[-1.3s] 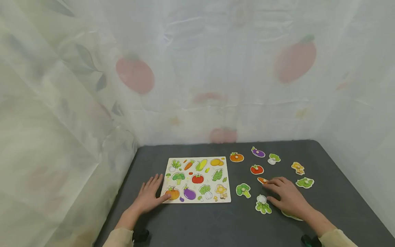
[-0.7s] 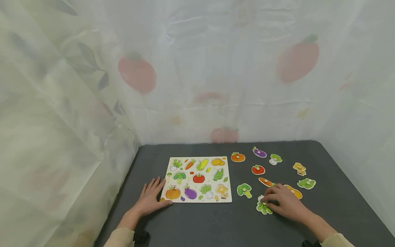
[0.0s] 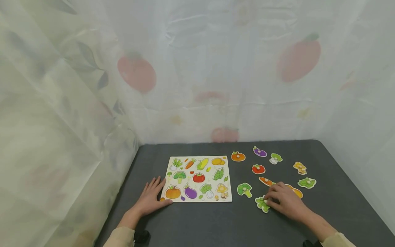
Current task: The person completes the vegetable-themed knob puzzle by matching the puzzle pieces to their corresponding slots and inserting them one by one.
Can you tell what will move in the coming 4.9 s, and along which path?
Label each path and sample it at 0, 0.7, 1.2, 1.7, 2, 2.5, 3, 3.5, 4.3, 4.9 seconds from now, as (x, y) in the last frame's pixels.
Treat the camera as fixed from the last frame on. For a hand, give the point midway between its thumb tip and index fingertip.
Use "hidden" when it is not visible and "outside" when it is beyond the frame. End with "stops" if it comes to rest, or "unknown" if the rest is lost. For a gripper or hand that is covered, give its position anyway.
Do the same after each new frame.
white radish puzzle piece with green leaves: (264, 204) (263, 201) (263, 201) (261, 198) (244, 180) (213, 168) (192, 166) (180, 165) (176, 165) (175, 165)
right hand: (261, 204) (261, 203) (260, 204) (257, 200) (241, 183) (208, 170) (187, 166) (176, 166) (170, 165) (170, 165)

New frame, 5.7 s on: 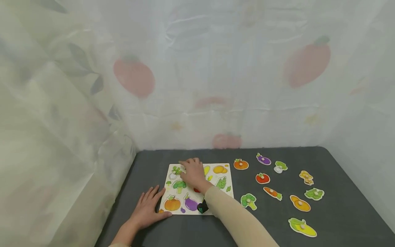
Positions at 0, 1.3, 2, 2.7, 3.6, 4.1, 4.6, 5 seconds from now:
right hand: (175, 168) (258, 168) (266, 188) (268, 193) stops

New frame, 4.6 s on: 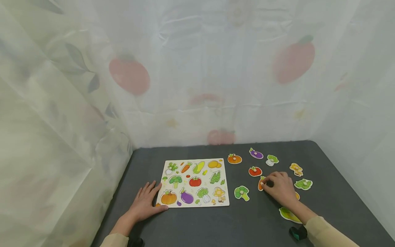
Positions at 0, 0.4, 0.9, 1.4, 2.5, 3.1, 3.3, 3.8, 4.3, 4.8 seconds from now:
orange carrot puzzle piece: (262, 183) (262, 183) (262, 182) (243, 170) (200, 167) (191, 166) (189, 167) (187, 167) stops
right hand: (259, 186) (259, 186) (258, 184) (240, 172) (196, 167) (187, 167) (186, 168) (183, 170) stops

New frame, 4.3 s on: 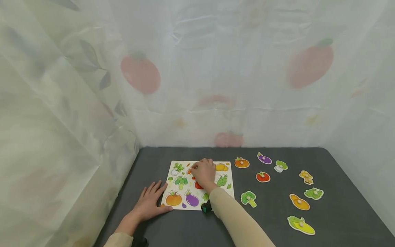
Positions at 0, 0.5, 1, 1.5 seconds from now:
right hand: (187, 170) (186, 171) (187, 170) (207, 156)

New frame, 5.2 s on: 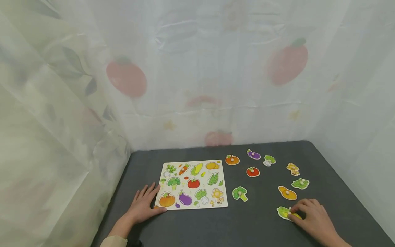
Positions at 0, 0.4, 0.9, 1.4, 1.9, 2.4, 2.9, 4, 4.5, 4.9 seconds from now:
yellow and green corn puzzle piece: (289, 214) (285, 212) (280, 213) (279, 212) (279, 212) (279, 212) (274, 205) (222, 168) (209, 167) (200, 169)
right hand: (286, 219) (280, 215) (275, 215) (275, 216) (275, 216) (275, 216) (270, 208) (219, 169) (206, 167) (197, 168)

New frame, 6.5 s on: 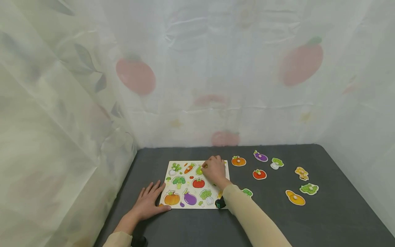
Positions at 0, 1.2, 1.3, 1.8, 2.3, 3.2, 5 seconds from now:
right hand: (198, 169) (221, 152) (224, 152) (253, 167) (286, 182) (289, 199) (285, 199)

